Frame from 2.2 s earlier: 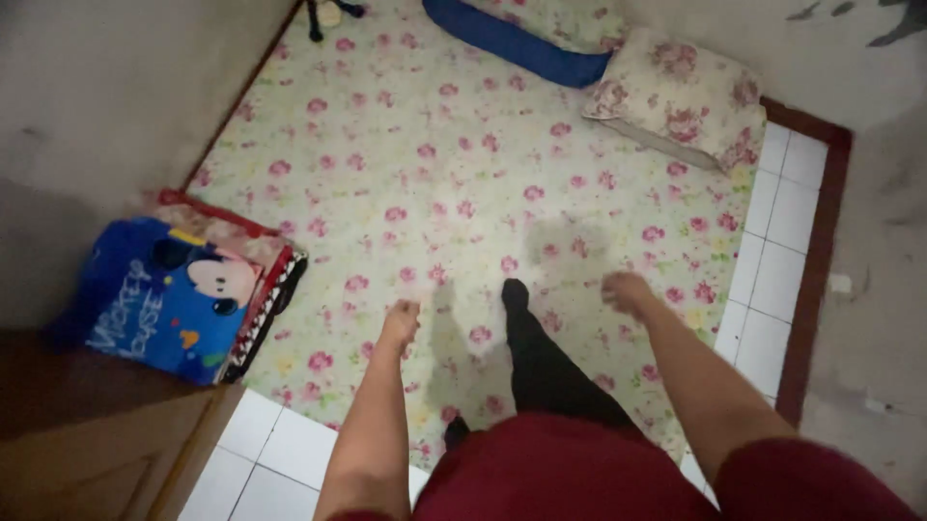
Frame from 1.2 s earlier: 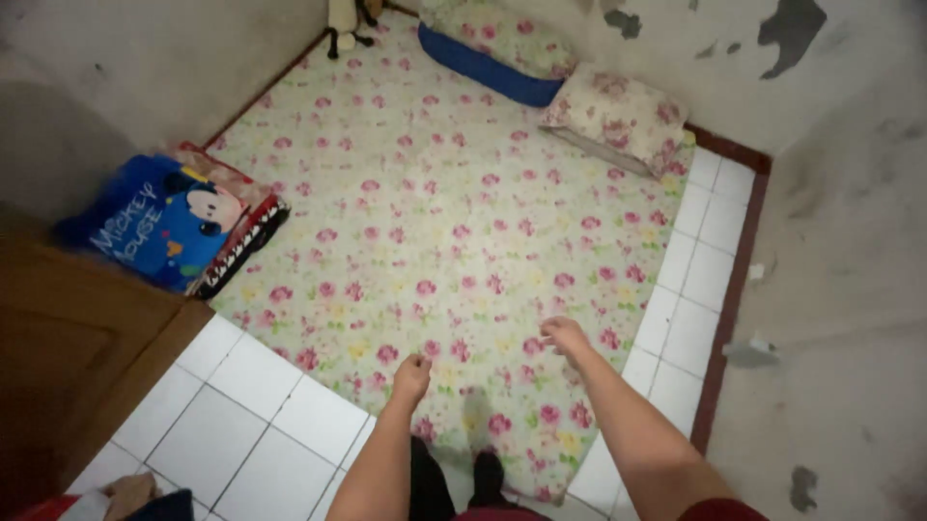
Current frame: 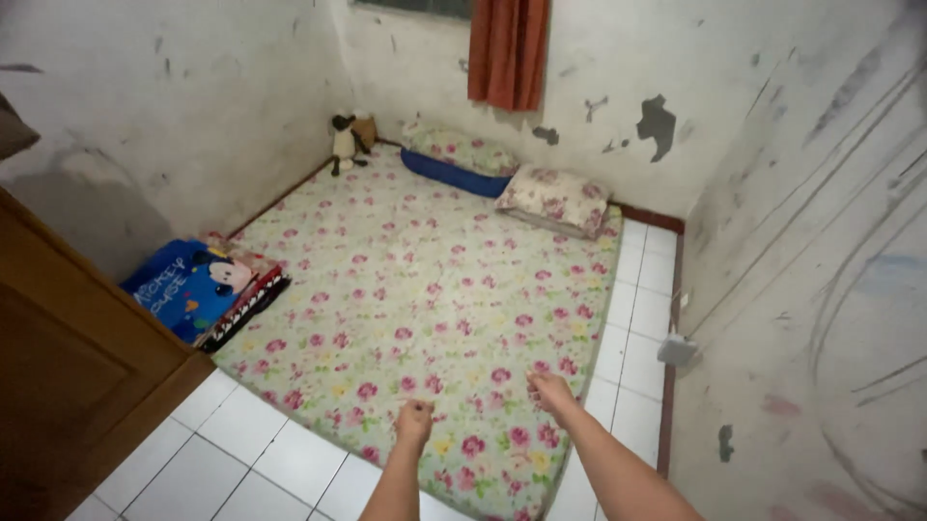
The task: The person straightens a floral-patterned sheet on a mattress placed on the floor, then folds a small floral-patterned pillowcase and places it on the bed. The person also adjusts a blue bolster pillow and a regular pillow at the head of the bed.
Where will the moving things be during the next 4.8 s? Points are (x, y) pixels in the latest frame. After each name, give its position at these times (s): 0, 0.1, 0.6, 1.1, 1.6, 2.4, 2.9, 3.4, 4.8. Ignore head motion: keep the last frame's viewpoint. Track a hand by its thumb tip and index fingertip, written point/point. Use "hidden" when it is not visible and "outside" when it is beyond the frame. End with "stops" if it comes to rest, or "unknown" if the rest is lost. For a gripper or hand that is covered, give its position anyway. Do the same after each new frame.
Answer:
left hand: (434, 395)/(431, 400) (446, 393)/(445, 398) (443, 351)/(441, 357) (440, 362)/(439, 368) (438, 394)/(432, 396) (445, 399)/(438, 400) (448, 406)/(444, 408) (464, 412)/(459, 415) unknown
right hand: (527, 369)/(525, 376) (538, 369)/(535, 374) (528, 342)/(526, 350) (523, 342)/(521, 349) (528, 365)/(530, 368) (523, 381)/(527, 382) (527, 395)/(532, 395) (589, 446)/(597, 435) unknown

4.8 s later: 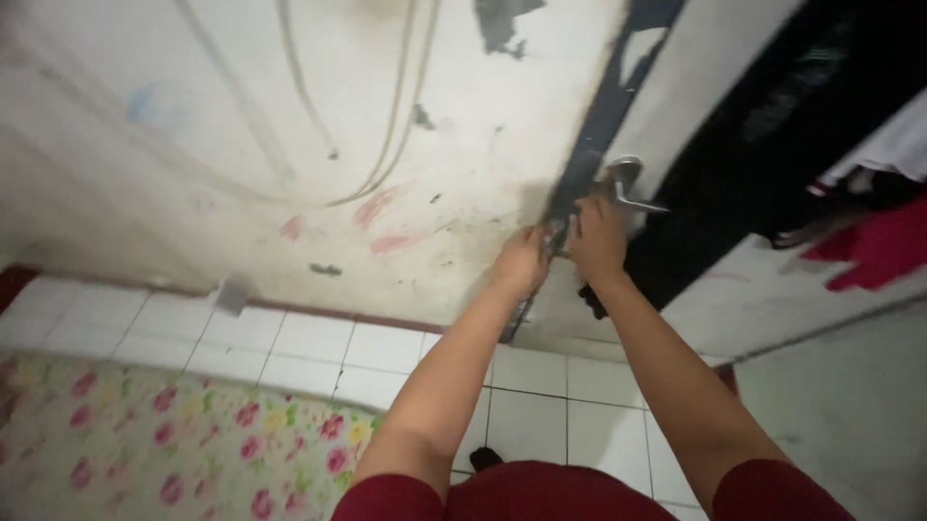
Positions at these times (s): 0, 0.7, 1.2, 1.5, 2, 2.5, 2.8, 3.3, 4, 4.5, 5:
white door with metal lever handle: (731, 203) (756, 134) (759, 134) (770, 134) (691, 235) hidden hidden hidden hidden hidden hidden
left hand: (545, 250)/(546, 232) (634, 179)/(644, 147) (638, 189)/(658, 153) (632, 209)/(643, 164) (477, 299)/(475, 296) outside outside outside outside outside outside
right hand: (573, 224)/(579, 207) (634, 170)/(637, 156) (654, 175)/(654, 168) (652, 174)/(657, 155) (516, 294)/(516, 284) (272, 449)/(265, 438) outside outside outside outside outside

